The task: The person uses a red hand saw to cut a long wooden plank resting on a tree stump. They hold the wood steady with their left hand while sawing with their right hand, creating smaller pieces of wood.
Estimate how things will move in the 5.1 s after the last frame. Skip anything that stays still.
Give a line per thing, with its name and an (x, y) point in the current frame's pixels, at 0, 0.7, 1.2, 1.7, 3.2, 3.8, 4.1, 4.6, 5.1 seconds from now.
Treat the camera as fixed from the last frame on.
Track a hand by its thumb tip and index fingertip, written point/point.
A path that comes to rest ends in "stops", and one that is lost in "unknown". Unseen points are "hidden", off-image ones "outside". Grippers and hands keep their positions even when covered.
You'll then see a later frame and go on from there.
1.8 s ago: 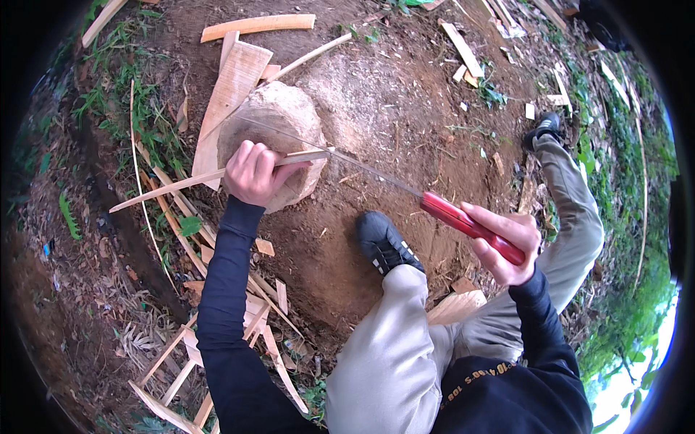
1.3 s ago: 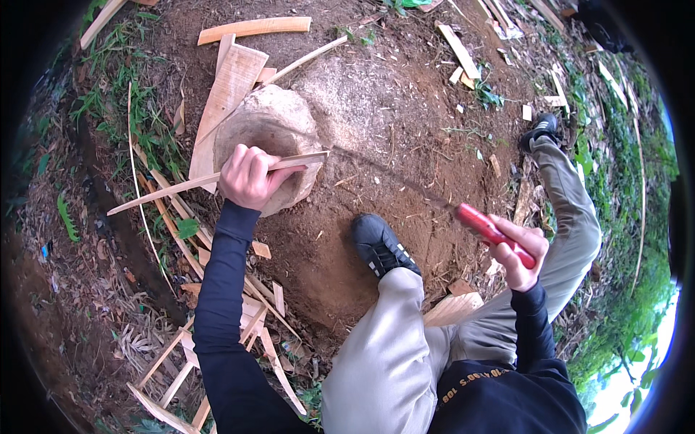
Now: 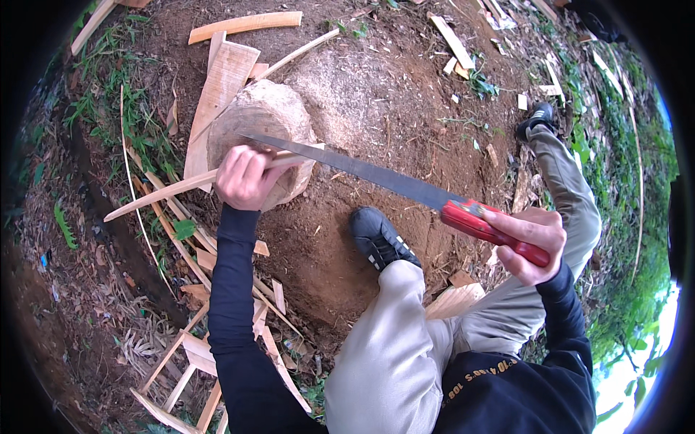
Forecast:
red-handled hand saw: (424, 193) (496, 220) (504, 207) (411, 184) (415, 211) (392, 188) (386, 193) (466, 168) (473, 149)
long tapered wooden plank: (211, 177) (211, 178) (207, 177) (223, 205) (219, 200) (218, 201) (219, 202) (206, 204) (224, 186)
left hand: (290, 156)/(266, 162) (284, 158)/(270, 157) (291, 155)/(269, 156) (291, 137)/(267, 152) (290, 130)/(262, 148) (293, 134)/(264, 156) (293, 133)/(268, 152) (263, 135)/(240, 129) (303, 135)/(260, 108)
right hand: (500, 250)/(487, 212) (555, 285)/(554, 244) (551, 269)/(554, 236) (464, 251)/(468, 212) (452, 271)/(459, 232) (436, 255)/(443, 217) (424, 254)/(427, 220) (497, 234)/(505, 209) (485, 198)/(492, 177)

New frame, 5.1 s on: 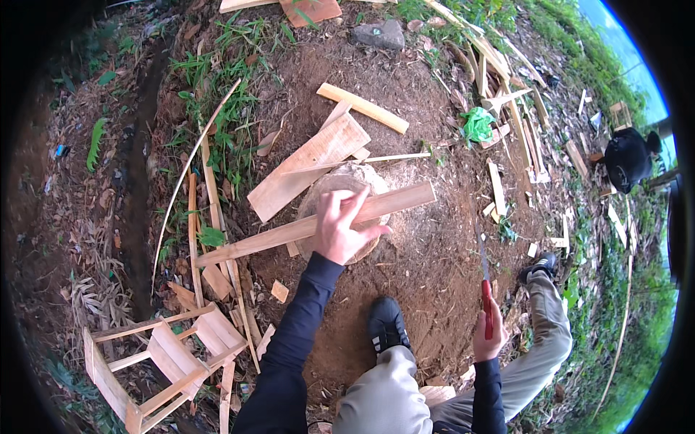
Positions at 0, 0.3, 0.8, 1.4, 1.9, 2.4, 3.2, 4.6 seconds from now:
red-handled hand saw: (485, 277) (465, 273) stops
long tapered wooden plank: (309, 227) (301, 229) (305, 233) (304, 234) (257, 246) (225, 255) (228, 253) (215, 258)
shorter wooden slat: (364, 161) (364, 161) (364, 161) (344, 144) (364, 220) (370, 217) (363, 218) (358, 220)
left hand: (383, 223)/(367, 188) (387, 220)/(380, 198) (389, 220)/(389, 207) (382, 209)/(354, 193) (277, 247)/(279, 254) (294, 252)/(269, 223) (273, 248)/(260, 229) (272, 255)/(264, 232)
right hand: (484, 314)/(493, 300) (446, 320)/(459, 297) (415, 156)/(411, 149) (397, 139)/(397, 137) (410, 231)/(403, 200) (483, 189)/(494, 183) (452, 214)/(453, 187) (456, 209)/(454, 182)

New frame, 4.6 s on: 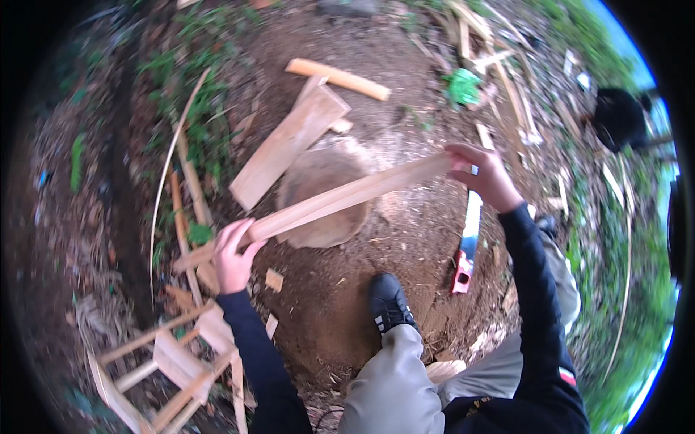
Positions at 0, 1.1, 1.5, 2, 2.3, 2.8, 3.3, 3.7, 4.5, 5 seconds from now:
long tapered wooden plank: (201, 255) (334, 206) (229, 242) (234, 240) (239, 237) (242, 237) (231, 235) (194, 253) (206, 249) (205, 249)
shorter wooden slat: (347, 195) (174, 248) (322, 213) (334, 212) (336, 211) (341, 210) (357, 203) (345, 206) (353, 202) (351, 202)
right hand: (452, 175)/(448, 147) (419, 189)/(431, 166) (455, 166)/(435, 174) (452, 181)/(443, 181) (453, 180)/(442, 181) (453, 180)/(443, 180) (452, 181)/(447, 178) (452, 178)/(446, 176) (455, 183)/(453, 173) (442, 199)/(440, 168)

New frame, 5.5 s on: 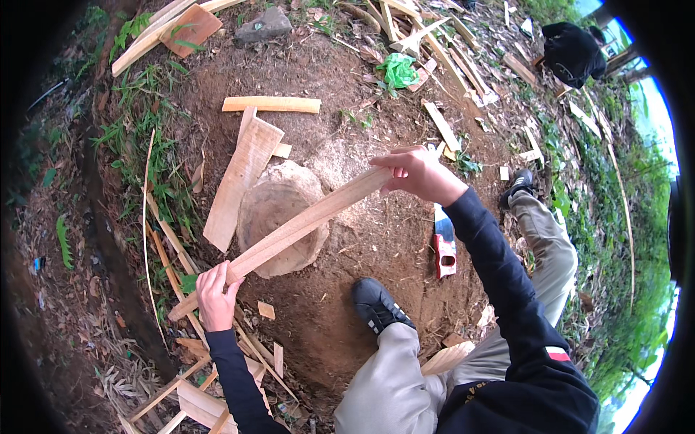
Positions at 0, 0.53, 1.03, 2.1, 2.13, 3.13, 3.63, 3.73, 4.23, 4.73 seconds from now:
long tapered wooden plank: (187, 306) (190, 305) (192, 304) (185, 308) (185, 308) (203, 291) (185, 287) (152, 282) (130, 48) (211, 5)
shorter wooden slat: (307, 221) (306, 222) (306, 221) (300, 227) (301, 227) (303, 225) (294, 227) (277, 232) (236, 232) (306, 292)
left hand: (239, 281)/(224, 262) (235, 284)/(223, 263) (236, 283)/(222, 263) (245, 279)/(227, 263) (245, 279)/(227, 263) (249, 287)/(229, 288) (217, 271)/(217, 259) (191, 274)/(186, 257) (188, 208)/(189, 178) (287, 282)/(265, 230)
right hand: (384, 189)/(373, 163) (384, 171)/(385, 173) (383, 170)/(390, 175) (393, 162)/(401, 167) (393, 162)/(401, 167) (388, 164)/(379, 160) (403, 170)/(394, 163) (406, 185)/(397, 175) (274, 290)/(255, 247) (278, 308)/(282, 302)

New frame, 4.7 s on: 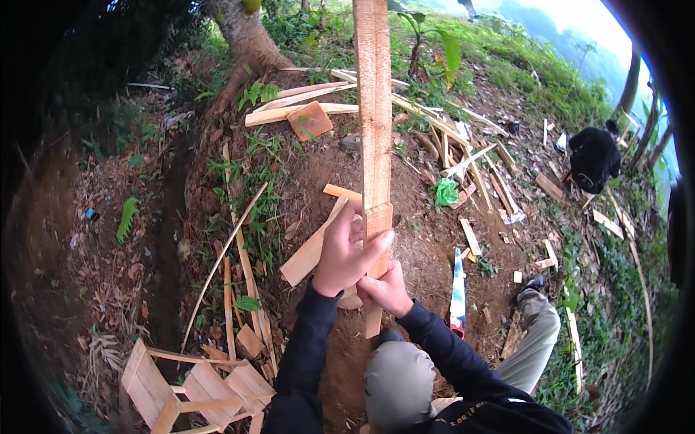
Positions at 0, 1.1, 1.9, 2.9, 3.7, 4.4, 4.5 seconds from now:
long tapered wooden plank: (377, 157) (478, 210) (467, 211) (395, 251) (421, 241) (388, 256) (392, 256)
shorter wooden slat: (378, 255) (394, 286) (397, 270) (332, 279) (342, 273) (318, 283) (321, 282)
left hand: (384, 227)/(380, 219) (395, 199)/(427, 203) (383, 298)/(368, 251) (312, 292)/(307, 282) (328, 278)/(323, 262) (352, 248)/(349, 253) (356, 247)/(352, 253)
right hand: (355, 276)/(357, 276) (432, 234)/(446, 248) (430, 217)/(438, 231) (377, 266)/(385, 261) (369, 266)/(382, 250) (390, 272)/(401, 261) (436, 307)/(442, 307)

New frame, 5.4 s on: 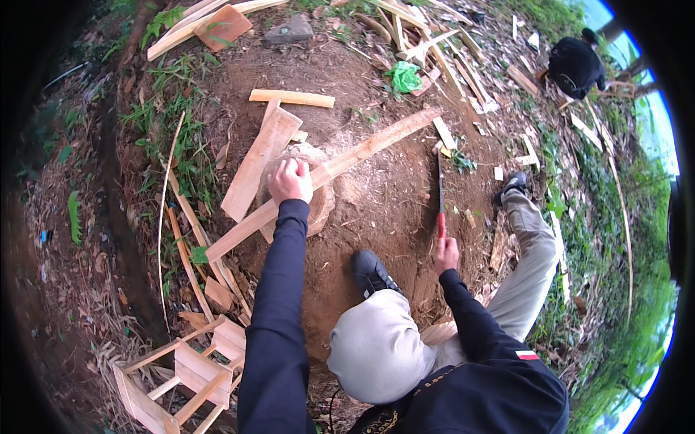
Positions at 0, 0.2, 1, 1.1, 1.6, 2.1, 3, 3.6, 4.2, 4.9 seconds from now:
red-handled hand saw: (441, 206) (457, 204) (539, 251) (538, 239) (329, 201) (328, 184) (321, 191) (295, 196) (302, 191) (303, 203)
right hand: (442, 238)/(443, 242) (461, 229)/(465, 233) (542, 296)/(542, 296) (538, 288)/(530, 292) (383, 230)/(386, 239) (376, 232)/(377, 243) (367, 236)/(373, 243) (369, 227)/(375, 235) (374, 227)/(377, 231) (382, 234)/(385, 239)

